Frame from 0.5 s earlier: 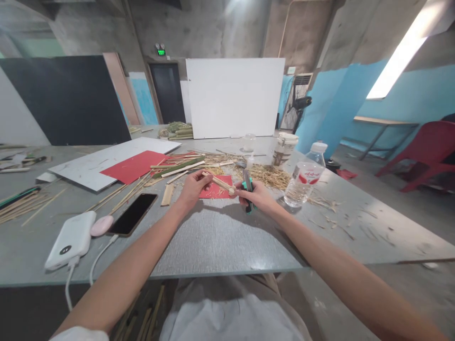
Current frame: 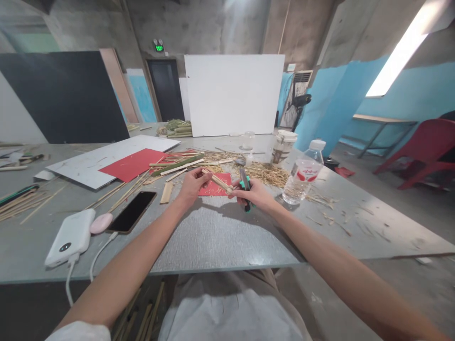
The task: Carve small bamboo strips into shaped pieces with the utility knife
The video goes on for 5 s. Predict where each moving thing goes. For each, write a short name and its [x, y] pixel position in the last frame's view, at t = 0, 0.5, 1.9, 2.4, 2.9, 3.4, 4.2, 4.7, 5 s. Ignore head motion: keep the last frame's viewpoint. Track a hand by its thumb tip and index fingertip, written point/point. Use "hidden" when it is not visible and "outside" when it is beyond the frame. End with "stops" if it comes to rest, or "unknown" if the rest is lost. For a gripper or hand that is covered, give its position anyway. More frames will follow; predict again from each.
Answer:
flat pale bamboo strip: [220, 183] [220, 181] [219, 193] [219, 194] [219, 196] [219, 197] [219, 194] [218, 193] [216, 186]
green and black utility knife: [245, 186] [245, 186] [231, 189] [233, 187] [235, 189] [236, 191] [230, 199] [230, 199] [236, 189]
left hand: [214, 173]/[209, 177] [219, 177]/[217, 178] [222, 189]/[221, 191] [223, 190]/[217, 192] [220, 189]/[209, 193] [219, 190]/[212, 193] [217, 189]/[210, 192] [216, 188]/[210, 191] [212, 177]/[208, 181]

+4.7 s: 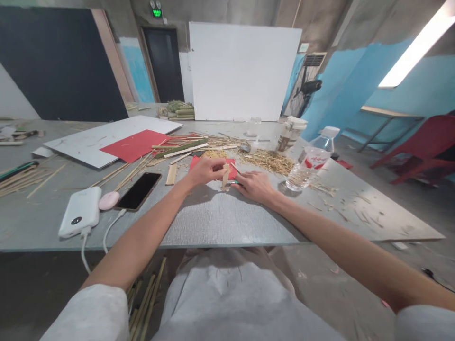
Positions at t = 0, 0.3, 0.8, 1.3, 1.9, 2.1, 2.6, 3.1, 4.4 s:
flat pale bamboo strip: [225, 176] [223, 169] [227, 164] [230, 166] [229, 167] [230, 167] [234, 169] [230, 161] [229, 169]
green and black utility knife: [235, 184] [242, 173] [253, 173] [249, 179] [248, 180] [248, 180] [247, 182] [253, 171] [258, 165]
left hand: [223, 172]/[217, 174] [220, 160]/[216, 164] [227, 158]/[220, 158] [237, 171]/[233, 165] [237, 168]/[233, 173] [235, 165]/[231, 173] [241, 168]/[236, 177] [242, 175]/[239, 171] [230, 177]/[223, 184]
right hand: [232, 183]/[238, 183] [235, 177]/[242, 178] [241, 175]/[245, 178] [245, 185]/[241, 185] [243, 187]/[241, 188] [242, 187]/[241, 188] [243, 189]/[241, 190] [241, 173]/[253, 179] [249, 165]/[249, 163]

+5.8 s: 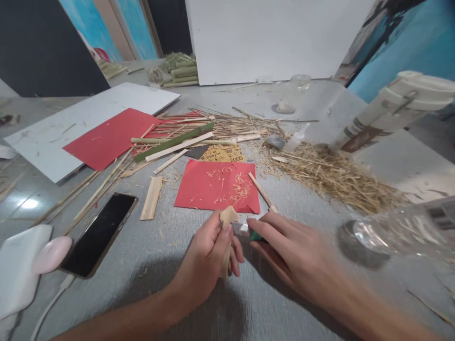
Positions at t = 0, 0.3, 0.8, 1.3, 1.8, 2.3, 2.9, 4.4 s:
flat pale bamboo strip: [227, 241] [226, 242] [228, 239] [228, 232] [227, 231] [230, 234] [241, 255] [243, 257]
green and black utility knife: [256, 235] [256, 236] [263, 232] [263, 231] [291, 214] [266, 239] [314, 201] [313, 209]
left hand: [235, 222]/[235, 235] [236, 228]/[236, 235] [237, 227]/[234, 244] [235, 224]/[233, 242] [235, 233]/[234, 248] [239, 234]/[235, 250] [246, 253]/[240, 271] [244, 252]/[243, 268]
right hand: [256, 241]/[249, 232] [256, 242]/[248, 231] [261, 237]/[255, 224] [260, 238]/[256, 225] [285, 217]/[280, 206] [260, 246]/[257, 234] [293, 209]/[291, 201] [293, 220]/[291, 207]

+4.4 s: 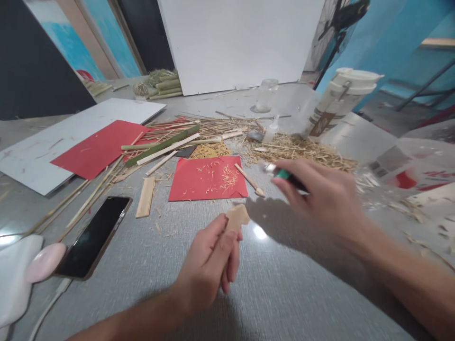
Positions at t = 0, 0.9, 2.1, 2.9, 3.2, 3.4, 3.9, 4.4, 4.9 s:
flat pale bamboo strip: [233, 227] [223, 216] [221, 214] [221, 215] [221, 215] [223, 215] [224, 214] [221, 213] [230, 227]
green and black utility knife: [284, 175] [255, 216] [252, 215] [258, 208] [254, 215] [255, 212] [273, 181] [251, 215] [300, 150]
left hand: [233, 220]/[235, 238] [228, 212]/[227, 237] [226, 212]/[225, 236] [224, 212]/[229, 231] [225, 215]/[227, 236] [227, 211]/[229, 233] [225, 213]/[230, 233] [224, 214]/[224, 239] [227, 220]/[230, 243]
right hand: [271, 187]/[268, 179] [249, 221]/[247, 211] [246, 221]/[245, 211] [252, 214]/[250, 204] [250, 220]/[247, 211] [249, 220]/[247, 209] [270, 180]/[267, 174] [247, 220]/[244, 211] [276, 167]/[277, 161]

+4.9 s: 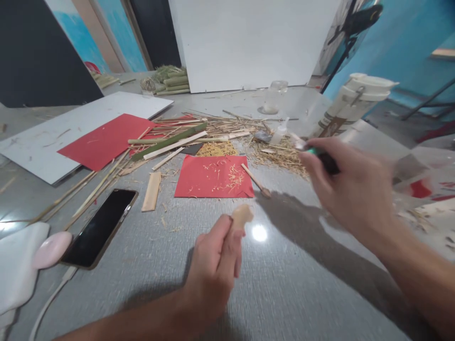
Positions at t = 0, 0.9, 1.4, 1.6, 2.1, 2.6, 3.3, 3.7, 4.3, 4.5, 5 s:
flat pale bamboo strip: [238, 225] [227, 212] [246, 234] [227, 211] [229, 215] [250, 227] [221, 212] [238, 202] [245, 199] [243, 203] [222, 191]
green and black utility knife: [314, 152] [258, 216] [314, 161] [273, 198] [261, 218] [280, 197] [280, 214] [278, 212] stops
left hand: [236, 218]/[237, 242] [232, 212]/[230, 234] [242, 227]/[242, 250] [229, 209]/[234, 231] [233, 212]/[237, 236] [254, 226]/[256, 245] [256, 222]/[255, 231] [259, 233]/[254, 236] [253, 229]/[251, 237] [252, 228]/[250, 237] [243, 213]/[241, 218]
right hand: [289, 168]/[289, 163] [253, 222]/[251, 215] [295, 170]/[291, 166] [269, 203]/[265, 194] [256, 225]/[253, 216] [263, 201]/[263, 201] [250, 226]/[263, 231] [254, 225]/[261, 232] [254, 224]/[262, 231] [251, 228]/[260, 234] [267, 215]/[264, 213]

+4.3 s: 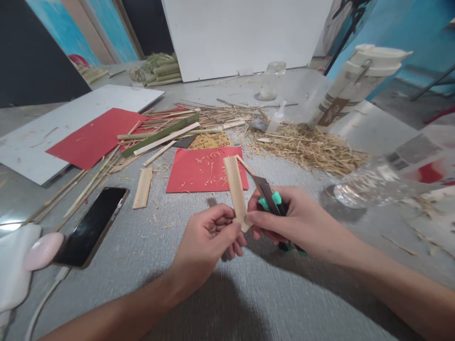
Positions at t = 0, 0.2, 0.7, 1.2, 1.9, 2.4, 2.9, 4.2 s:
flat pale bamboo strip: [236, 192] [235, 197] [212, 185] [218, 183] [223, 187] [244, 200] [231, 187] [217, 198]
green and black utility knife: [272, 205] [269, 206] [269, 203] [262, 215] [265, 220] [300, 160] [272, 211] [249, 203]
left hand: [245, 223]/[244, 232] [244, 222]/[243, 232] [235, 207]/[234, 212] [235, 212]/[232, 229] [239, 218]/[234, 237] [250, 224]/[241, 245] [248, 226]/[241, 242] [224, 151]/[234, 165]
right hand: [245, 219]/[253, 225] [242, 223]/[251, 229] [259, 208]/[257, 206] [254, 219]/[259, 220] [253, 224]/[260, 221] [276, 172]/[278, 173] [247, 218]/[255, 225] [239, 206]/[253, 204]

